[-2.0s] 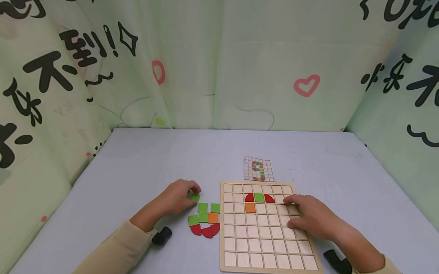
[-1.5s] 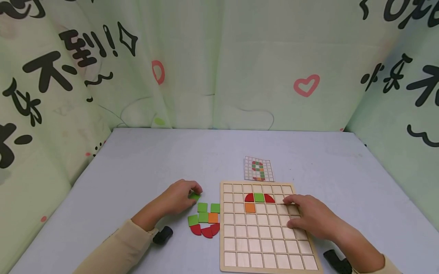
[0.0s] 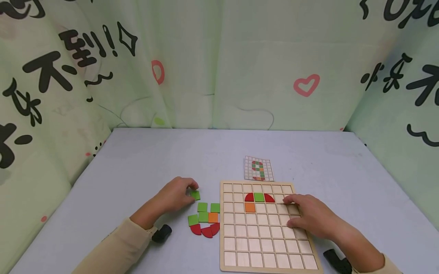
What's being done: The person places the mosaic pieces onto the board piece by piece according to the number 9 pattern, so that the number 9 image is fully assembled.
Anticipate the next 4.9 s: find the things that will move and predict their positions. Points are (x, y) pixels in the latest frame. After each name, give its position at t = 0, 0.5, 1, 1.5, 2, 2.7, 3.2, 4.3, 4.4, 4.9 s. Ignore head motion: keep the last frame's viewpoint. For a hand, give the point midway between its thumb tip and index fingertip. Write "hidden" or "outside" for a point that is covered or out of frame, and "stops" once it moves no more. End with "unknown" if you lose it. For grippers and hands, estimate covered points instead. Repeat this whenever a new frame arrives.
green square tile: (195, 195) (195, 196) (195, 195) (195, 194) (205, 195) (225, 197) (240, 199) (262, 204) (263, 204) (267, 207)
left hand: (203, 194) (201, 194) (201, 195) (202, 194) (211, 194) (231, 196) (245, 196) (265, 202) (266, 202) (271, 204)

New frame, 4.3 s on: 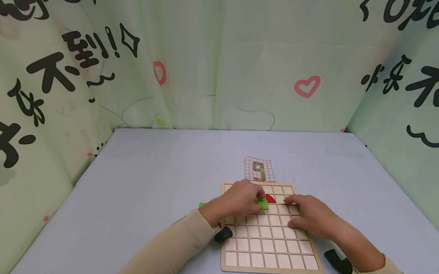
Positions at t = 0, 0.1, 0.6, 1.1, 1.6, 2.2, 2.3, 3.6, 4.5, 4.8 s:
green square tile: (263, 204) (264, 205) (268, 208) (268, 208) (270, 210) (272, 210) stops
left hand: (266, 202) (267, 202) (272, 204) (272, 205) (274, 206) stops

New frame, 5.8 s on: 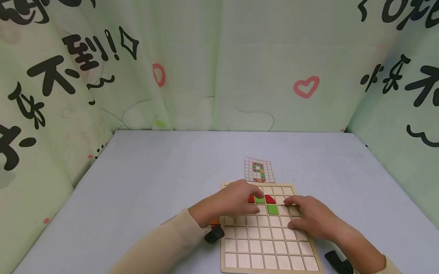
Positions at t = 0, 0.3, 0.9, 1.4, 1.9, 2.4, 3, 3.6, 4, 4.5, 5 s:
green square tile: (216, 208) (216, 208) (216, 208) (216, 208) (216, 208) (216, 208) (216, 209) (216, 207) (215, 207) (216, 203) (227, 204)
left hand: (266, 203) (257, 201) (241, 199) (229, 200) (224, 202) (223, 205) (223, 207) (221, 206) (221, 206) (221, 202) (232, 204)

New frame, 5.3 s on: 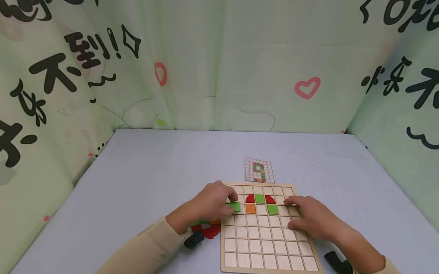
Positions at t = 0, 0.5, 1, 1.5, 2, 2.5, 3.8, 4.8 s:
green square tile: (235, 206) (247, 211) (256, 214) (261, 216) (266, 218) (271, 220) (274, 221) (276, 221)
left hand: (240, 205) (251, 209) (260, 211) (266, 213) (270, 216) (274, 219) (276, 219) (280, 219)

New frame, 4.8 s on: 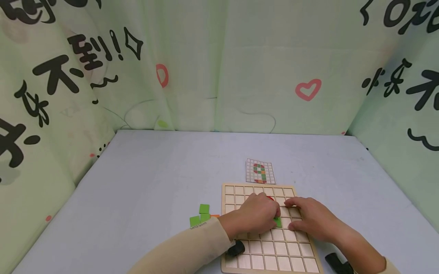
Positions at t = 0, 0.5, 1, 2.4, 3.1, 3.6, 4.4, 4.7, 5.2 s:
left hand: (281, 220) (280, 220) (280, 219) (254, 205) (236, 204) (223, 204) (214, 205) stops

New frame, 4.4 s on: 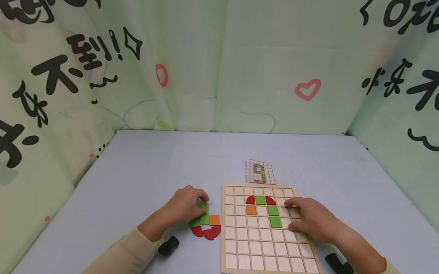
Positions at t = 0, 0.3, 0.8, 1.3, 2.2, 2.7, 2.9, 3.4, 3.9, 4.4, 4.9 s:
green square tile: (204, 208) (204, 208) (204, 208) (204, 208) (205, 208) (205, 201) (211, 199) (237, 204) (249, 209) (260, 215) (267, 220)
left hand: (213, 206) (212, 206) (212, 206) (211, 208) (209, 207) (210, 201) (216, 199) (240, 204) (253, 209) (263, 213) (270, 218)

